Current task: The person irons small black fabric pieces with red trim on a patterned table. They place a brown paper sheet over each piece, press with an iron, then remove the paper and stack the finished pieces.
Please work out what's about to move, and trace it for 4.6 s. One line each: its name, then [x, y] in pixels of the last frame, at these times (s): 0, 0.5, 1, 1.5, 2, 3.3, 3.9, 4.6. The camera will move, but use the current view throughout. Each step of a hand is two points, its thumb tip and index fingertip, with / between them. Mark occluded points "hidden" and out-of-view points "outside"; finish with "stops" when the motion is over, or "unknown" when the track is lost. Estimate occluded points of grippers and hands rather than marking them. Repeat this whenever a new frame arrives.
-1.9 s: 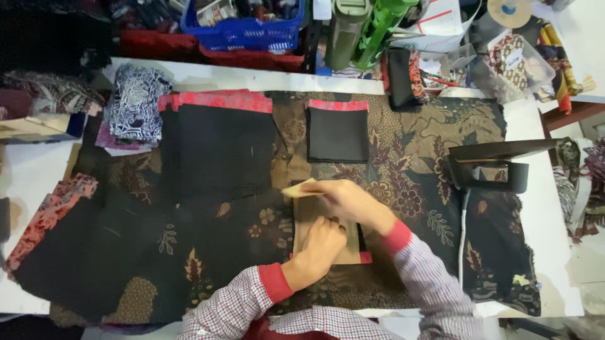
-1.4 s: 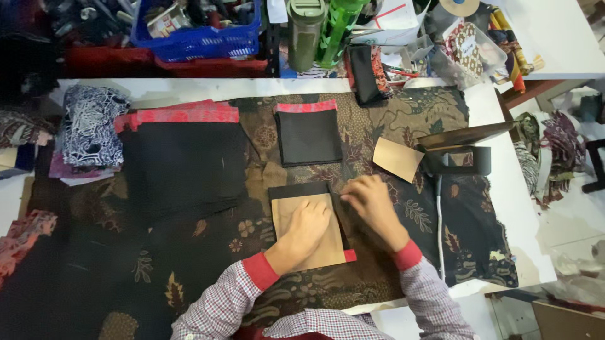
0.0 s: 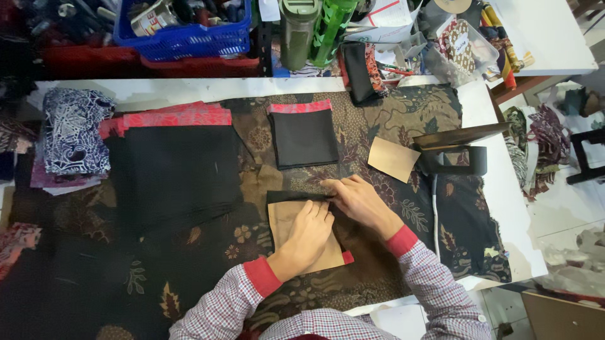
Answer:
clothes iron: [455, 151] [455, 151] [460, 142] [357, 218] [371, 224] [361, 225] stops
black fabric piece with red trim: [301, 196] [297, 200] [293, 199] [289, 203] [293, 207] [270, 215] stops
left hand: [321, 236]/[327, 213] [320, 234]/[328, 211] [324, 236]/[330, 215] [324, 236]/[326, 225] [275, 202]/[277, 189] [268, 230]/[266, 215] stops
right hand: [333, 201]/[325, 183] [344, 209]/[340, 191] [464, 146]/[478, 141] [346, 213]/[365, 203] [323, 226]/[310, 203] [294, 239]/[280, 216] [281, 206]/[278, 200] [269, 214]/[273, 205]

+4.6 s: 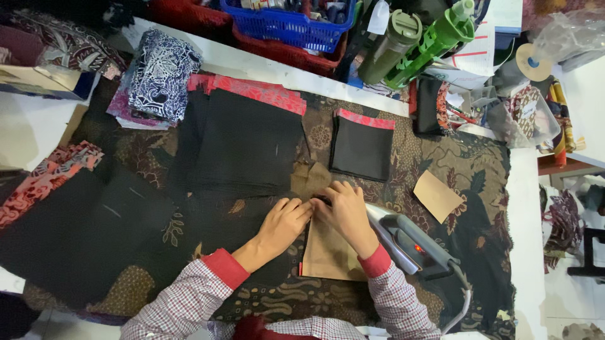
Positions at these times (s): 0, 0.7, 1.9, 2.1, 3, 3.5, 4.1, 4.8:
clothes iron: [410, 243] [410, 243] [410, 243] [407, 236] [362, 198] [361, 202] [435, 234] [526, 206]
black fabric piece with red trim: [318, 200] [312, 205] [351, 207] [361, 208] [365, 203] [387, 212] [369, 205] [369, 205]
left hand: [304, 220]/[310, 206] [309, 222]/[312, 208] [312, 220]/[318, 204] [311, 221]/[315, 207] [309, 226]/[312, 219] [309, 220]/[312, 213] [312, 223]/[314, 207] [312, 224]/[315, 205]
right hand: [314, 202]/[319, 195] [318, 208]/[315, 199] [330, 234]/[325, 215] [386, 228]/[413, 217] [336, 203]/[361, 196] [334, 214]/[356, 199] [434, 226]/[443, 221] [424, 215]/[454, 197]

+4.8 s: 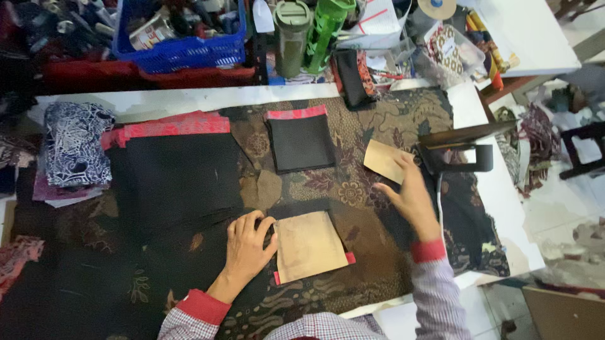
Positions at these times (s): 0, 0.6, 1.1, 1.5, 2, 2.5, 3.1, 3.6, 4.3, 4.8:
small brown paper card: [386, 160] [307, 198] [306, 209] [297, 216] [362, 202] stops
large brown paper template: [310, 246] [310, 246] [310, 246] [310, 246] [303, 247] [372, 193] [385, 168] stops
black fabric piece with red trim: [304, 207] [304, 207] [304, 207] [304, 207] [304, 207] [304, 207] [302, 239] [302, 237] [299, 244] [295, 251]
left hand: [275, 237]/[271, 219] [276, 239]/[270, 220] [276, 242]/[270, 222] [277, 240]/[264, 215] [269, 233]/[270, 214] [264, 240]/[264, 224] [269, 287]/[275, 278] [284, 270]/[286, 265] [256, 234]/[251, 235] outside
right hand: [380, 188]/[401, 161] [312, 219]/[294, 199] [319, 227]/[297, 212] [303, 235]/[286, 218] [332, 277]/[322, 252] [403, 229]/[401, 222] [347, 267]/[341, 256] [333, 280]/[337, 255] [310, 203]/[308, 195] [458, 188]/[494, 191]

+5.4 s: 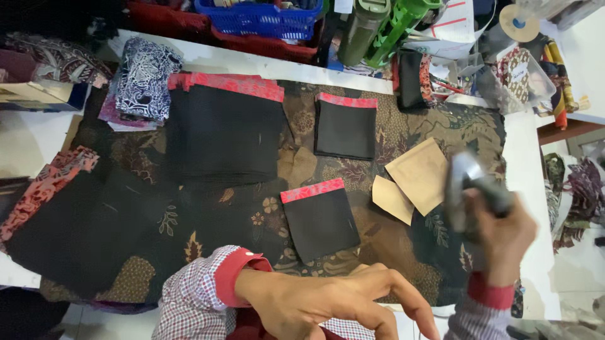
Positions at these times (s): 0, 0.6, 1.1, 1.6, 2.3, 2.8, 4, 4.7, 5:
clothes iron: [475, 194] [393, 241] [416, 251] [514, 172] [508, 164] stops
black fabric piece with red trim: [320, 220] [320, 220] [320, 220] [320, 220] [325, 211] [340, 170] [345, 112] stops
left hand: outside outside outside [314, 197]/[308, 192] [285, 192]/[275, 192] [306, 147]/[303, 149] [324, 76]/[316, 77] [335, 116]/[337, 113] [318, 133]/[321, 129]
right hand: [473, 196]/[487, 202] [378, 252]/[386, 228] [417, 247]/[418, 238] [520, 177]/[530, 174] [349, 176]/[355, 173] [363, 146]/[362, 148] [380, 111]/[387, 105] [379, 129]/[379, 122] [377, 144]/[373, 137]

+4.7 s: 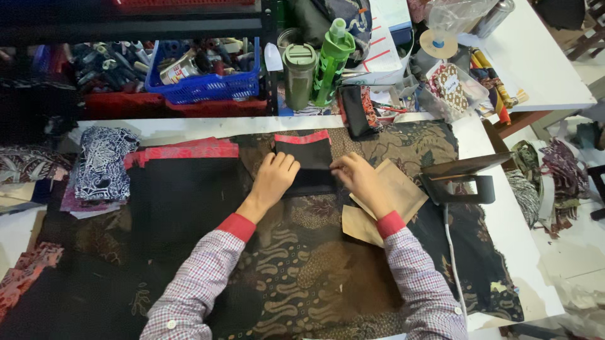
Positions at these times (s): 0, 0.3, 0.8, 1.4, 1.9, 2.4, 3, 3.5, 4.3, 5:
large brown paper template: [395, 194] [395, 194] [395, 194] [395, 194] [390, 194] [391, 195] [398, 179] [366, 205] [367, 204] [306, 264]
black fabric piece with red trim: [193, 187] [193, 187] [193, 187] [193, 187] [193, 187] [204, 190] [198, 195] [196, 203] [309, 249] [300, 225]
left hand: [291, 172]/[292, 169] [280, 191]/[281, 186] [282, 187]/[288, 180] [306, 170]/[291, 142] [202, 155]/[202, 148] [209, 157]/[204, 151] [200, 162]/[198, 157] [197, 163]/[192, 158] [314, 297]/[317, 291] [284, 296]/[276, 243]
right hand: [336, 174]/[334, 167] [338, 188]/[333, 183] [342, 184]/[333, 177] [311, 166]/[319, 137] [365, 216]/[370, 190] [387, 229]/[393, 208] [404, 229]/[410, 206] [383, 230]/[380, 222] [396, 260]/[389, 240] [327, 298]/[314, 278]

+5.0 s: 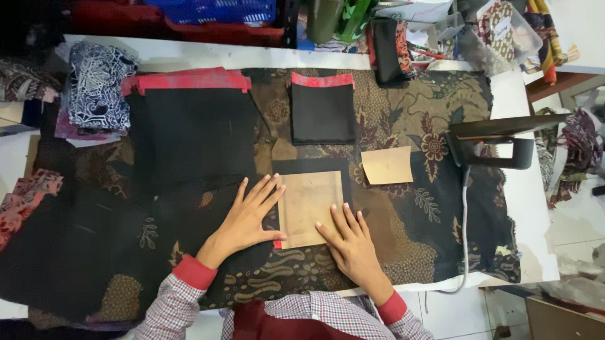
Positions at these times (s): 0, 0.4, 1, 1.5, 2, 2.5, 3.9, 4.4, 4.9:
right hand: [329, 244]/[319, 224] [337, 239]/[334, 221] [338, 241]/[335, 223] [348, 239]/[335, 223] [348, 239]/[336, 222] [347, 240]/[336, 223] [348, 237]/[363, 212] [346, 243]/[354, 229] [424, 211]/[442, 207]

